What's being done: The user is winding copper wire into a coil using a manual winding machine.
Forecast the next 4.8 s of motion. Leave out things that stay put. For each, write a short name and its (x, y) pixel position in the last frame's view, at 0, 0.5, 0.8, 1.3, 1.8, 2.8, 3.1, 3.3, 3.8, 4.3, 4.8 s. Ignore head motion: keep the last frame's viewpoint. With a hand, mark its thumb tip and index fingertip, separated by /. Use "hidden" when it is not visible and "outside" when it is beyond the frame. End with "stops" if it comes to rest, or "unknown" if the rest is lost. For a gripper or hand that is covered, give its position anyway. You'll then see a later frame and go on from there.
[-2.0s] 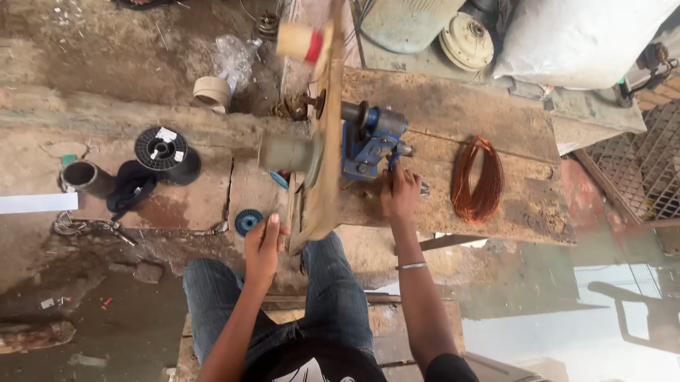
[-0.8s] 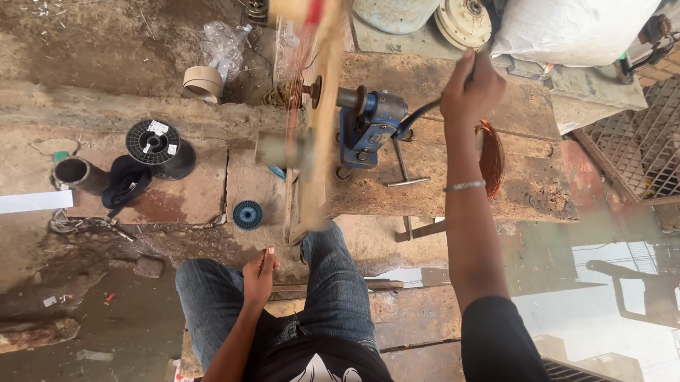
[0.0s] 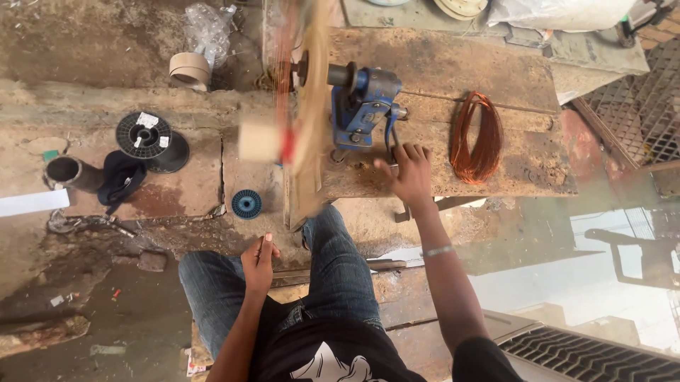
blue crank with black handle: (391, 143) (423, 93) (395, 92) (397, 141) (406, 73) (418, 74) (396, 104) (385, 127) (419, 97) (390, 127) (416, 129)
copper wire coil: (285, 74) (306, 78) (279, 64) (281, 71) (298, 88) (286, 68) (283, 72) (281, 56) (282, 68) (298, 82) (286, 79)
right hand: (379, 159)/(394, 157) (441, 69)/(442, 75) (389, 87)/(396, 61) (411, 162)/(408, 161) (413, 67)/(405, 53) (418, 50)/(430, 41) (385, 117)/(398, 79) (372, 153)/(385, 130) (440, 82)/(437, 74) (377, 127)/(390, 108) (436, 128)/(431, 131)

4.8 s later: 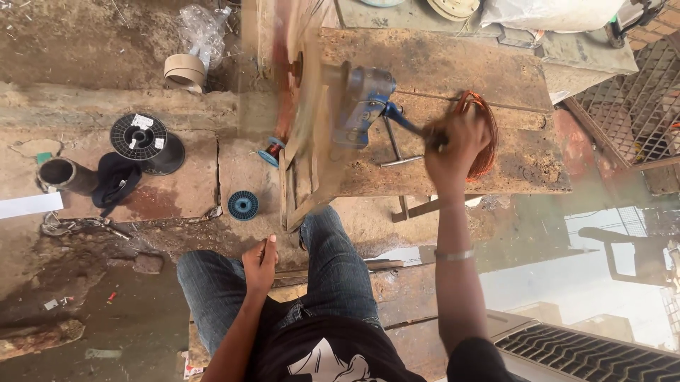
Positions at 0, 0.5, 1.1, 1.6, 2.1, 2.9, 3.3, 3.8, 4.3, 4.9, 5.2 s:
blue crank with black handle: (414, 128) (399, 94) (411, 136) (399, 78) (394, 147) (388, 126) (398, 146) (408, 82) (391, 154) (410, 78) (384, 136)
wooden winding frame with two cylinders: (310, 74) (316, 76) (310, 72) (313, 76) (311, 72) (314, 77) (308, 78) (322, 85) (314, 85) stops
copper wire coil: (285, 80) (290, 78) (282, 68) (290, 75) (288, 81) (289, 80) (288, 74) (302, 96) (290, 94) (292, 82) (288, 75)
right hand: (434, 128)/(429, 130) (405, 119)/(407, 70) (423, 139)/(427, 142) (396, 95)/(404, 58) (398, 161)/(404, 161) (378, 126)/(390, 103) (410, 159)/(414, 161) (397, 84)/(424, 35) (396, 178)/(401, 169) (411, 78)/(416, 43) (374, 143)/(388, 137)

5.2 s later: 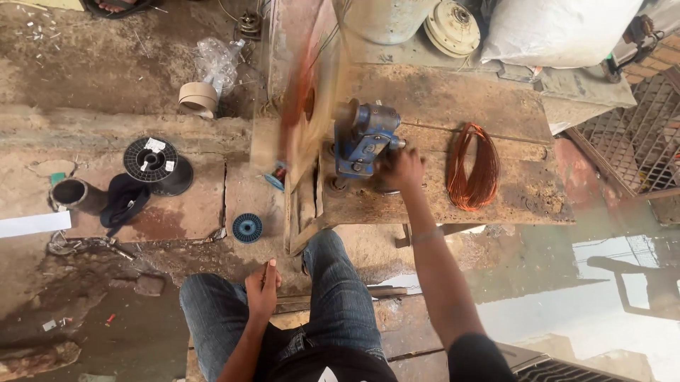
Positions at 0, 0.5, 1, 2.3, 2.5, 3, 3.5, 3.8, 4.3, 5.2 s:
blue crank with black handle: (387, 159) (418, 142) (398, 150) (396, 169) (422, 168) (405, 112) (391, 153) (404, 162) stops
copper wire coil: (295, 101) (294, 101) (306, 118) (295, 95) (295, 96) (300, 119) (296, 84) (293, 105) (297, 116) hidden
left hand: (272, 262)/(277, 282) (276, 261)/(279, 281) (277, 259)/(280, 279) (278, 261)/(280, 282) (278, 261)/(284, 280) (272, 249)/(268, 277) (282, 214)/(274, 243) (282, 198)/(284, 230) (278, 235)/(284, 267) (302, 87)/(301, 74)
right hand: (377, 167)/(391, 160) (438, 118)/(442, 112) (386, 151)/(399, 145) (386, 202)/(400, 183) (426, 172)/(438, 164) (397, 123)/(409, 89) (380, 159)/(396, 150) (381, 177)/(382, 162) (357, 169)/(343, 150) (303, 116)/(303, 98)

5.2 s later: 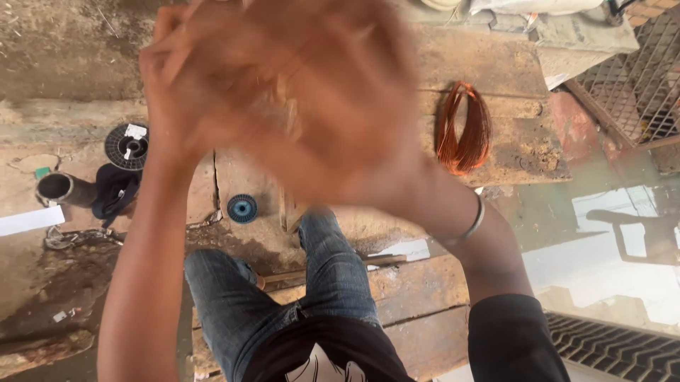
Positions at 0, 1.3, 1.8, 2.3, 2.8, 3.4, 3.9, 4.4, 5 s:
copper wire coil: hidden hidden hidden hidden hidden (251, 97) (251, 97) (263, 87) (256, 77)
left hand: (260, 60)/(256, 45) (242, 53)/(236, 38) (216, 60)/(228, 45) (214, 59)/(227, 51) (217, 57)/(228, 51) (298, 172)/(263, 159) (199, 158)/(168, 143) (245, 112)/(249, 111) (229, 4)/(245, 23)
right hand: (237, 93)/(230, 71) (232, 114)/(212, 85) (225, 81)/(204, 76) (220, 41)/(231, 44) (234, 38)/(245, 42) (448, 233)/(424, 240) (329, 292)/(330, 280) (327, 82)/(327, 84) (254, 173)/(271, 120)

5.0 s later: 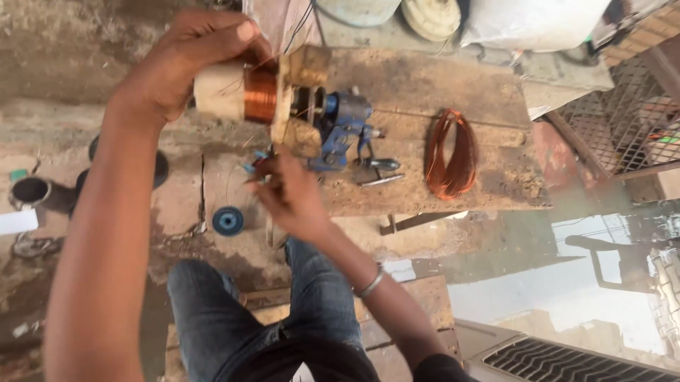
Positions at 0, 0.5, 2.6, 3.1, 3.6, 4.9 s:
wooden winding frame with two cylinders: (289, 101) (291, 79) (286, 95) stops
copper wire coil: (260, 95) (258, 73) (256, 72) (233, 74) (178, 103) (283, 207)
left hand: (239, 27)/(252, 44) (225, 5)/(251, 29) unknown
right hand: (251, 186)/(272, 135) (235, 159)/(257, 100) (253, 126)/(238, 121) (225, 125)/(221, 112) (231, 144)/(212, 149) (307, 200)/(290, 185)

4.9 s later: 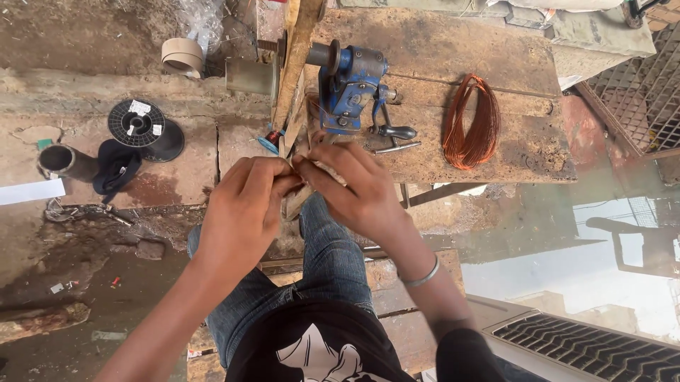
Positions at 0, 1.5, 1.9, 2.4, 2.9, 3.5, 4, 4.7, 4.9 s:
blue crank with black handle: (385, 126) (385, 126) (385, 126) (385, 126) (385, 126) (385, 126) (385, 126) (377, 144) (380, 145)
wooden winding frame with two cylinders: (295, 51) (295, 51) (295, 51) (295, 51) (295, 51) (295, 51) (295, 51) (282, 70) (287, 70)
copper wire coil: (292, 178) (301, 190) (308, 203) (312, 204) (304, 197) (294, 181) (474, 134) stops
left hand: (284, 182)/(280, 169) (279, 180)/(289, 173) (284, 193)/(297, 180) (296, 188)/(310, 181) (290, 190)/(305, 191) (190, 141)/(181, 117) (247, 97)/(240, 78) (253, 227)/(266, 238) (259, 235)/(265, 237)
right hand: (317, 173)/(300, 156) (310, 173)/(310, 152) (313, 182)/(317, 179) (329, 174)/(327, 172) (307, 195)/(308, 203) (419, 234)/(400, 216) (444, 184)/(453, 176) (377, 144)/(381, 146) (381, 141)/(384, 141)

